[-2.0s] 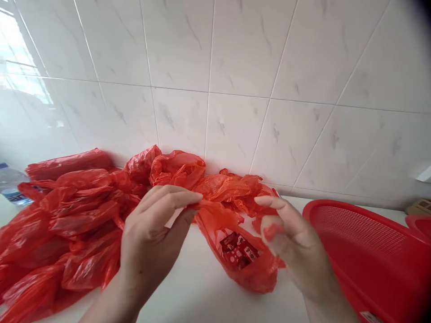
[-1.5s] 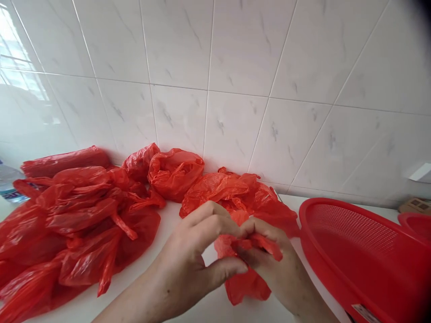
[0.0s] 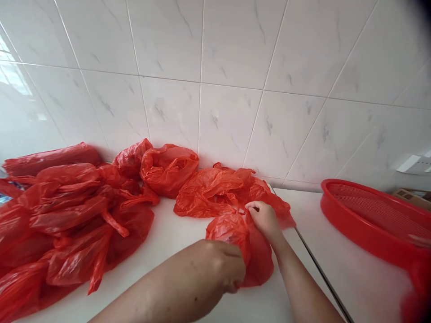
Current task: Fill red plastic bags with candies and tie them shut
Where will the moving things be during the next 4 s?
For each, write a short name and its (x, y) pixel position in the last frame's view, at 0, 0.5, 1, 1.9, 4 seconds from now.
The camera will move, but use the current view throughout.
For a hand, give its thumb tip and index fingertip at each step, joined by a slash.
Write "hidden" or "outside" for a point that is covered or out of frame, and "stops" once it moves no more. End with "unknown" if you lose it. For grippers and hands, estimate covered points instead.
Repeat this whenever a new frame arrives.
red plastic bag with candies: (244, 247) (250, 259) (236, 263) (132, 196) (133, 194)
red plastic bag: (205, 193) (205, 193) (205, 193) (208, 198) (195, 254)
left hand: (224, 278)/(230, 299) (254, 295)/(252, 229) (227, 263)/(227, 262) (119, 211)/(120, 212) (195, 258)/(205, 242)
right hand: (251, 207)/(245, 207) (246, 209)/(244, 215) (247, 211)/(248, 218) (242, 213)/(243, 215) (216, 255)/(226, 268)

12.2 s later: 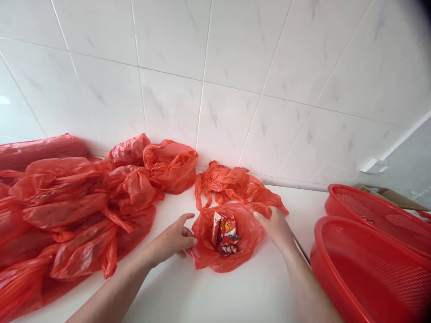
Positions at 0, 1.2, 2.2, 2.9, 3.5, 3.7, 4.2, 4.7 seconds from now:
red plastic bag: (227, 237) (234, 240) (233, 236) (234, 236) (230, 242) (227, 242) (223, 242) (167, 189)
left hand: (199, 236)/(194, 214) (229, 213)/(241, 205) (222, 209)/(222, 215) (240, 281)/(247, 273) (228, 257)/(218, 210) (228, 244)/(224, 219) (207, 236)/(210, 239) (147, 195)/(155, 187)
right hand: (256, 211)/(261, 213) (224, 217)/(226, 229) (240, 211)/(227, 199) (239, 202)/(236, 199) (223, 235)/(217, 217) (219, 228)/(218, 221) (220, 227)/(225, 227) (227, 209)/(222, 207)

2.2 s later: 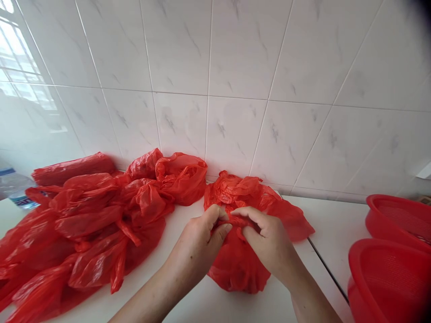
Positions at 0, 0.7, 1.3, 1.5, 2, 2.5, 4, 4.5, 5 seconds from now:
red plastic bag: (237, 258) (242, 258) (238, 264) (235, 264) (231, 263) (172, 202) (115, 195) stops
red plastic bag: (291, 221) (291, 221) (291, 221) (291, 221) (291, 221) (291, 221) (310, 200) (226, 261) (239, 264)
left hand: (224, 226)/(224, 233) (242, 319)/(251, 310) (235, 281)/(226, 225) (235, 266)/(231, 235) (213, 253)/(218, 257) (153, 208)/(161, 200) (218, 250)/(221, 230) (204, 226)/(219, 225) (231, 251)/(235, 253)
right hand: (246, 228)/(231, 214) (249, 216)/(246, 212) (230, 254)/(225, 232) (226, 246)/(225, 237) (227, 245)/(232, 245) (236, 223)/(231, 221) (312, 214)/(313, 211) (258, 265)/(250, 265) (274, 258)/(272, 244)

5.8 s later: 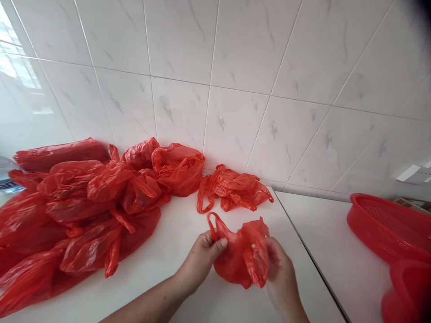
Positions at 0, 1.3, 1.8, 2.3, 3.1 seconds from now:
red plastic bag: (242, 253) (249, 288) (242, 283) (237, 261) (228, 267)
left hand: (230, 237)/(233, 245) (239, 275)/(240, 293) (217, 304)/(221, 288) (195, 253)/(217, 227) (207, 281)/(224, 261)
right hand: (254, 248)/(258, 253) (258, 265)/(262, 274) unknown

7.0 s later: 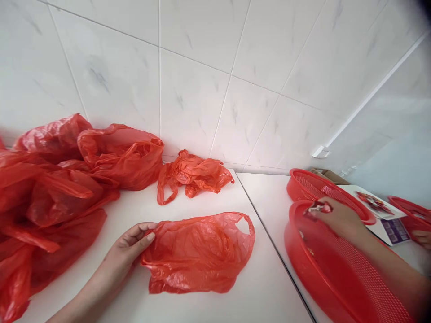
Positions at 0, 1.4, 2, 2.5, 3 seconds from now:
dark red candy packet: (319, 209) (171, 245) stops

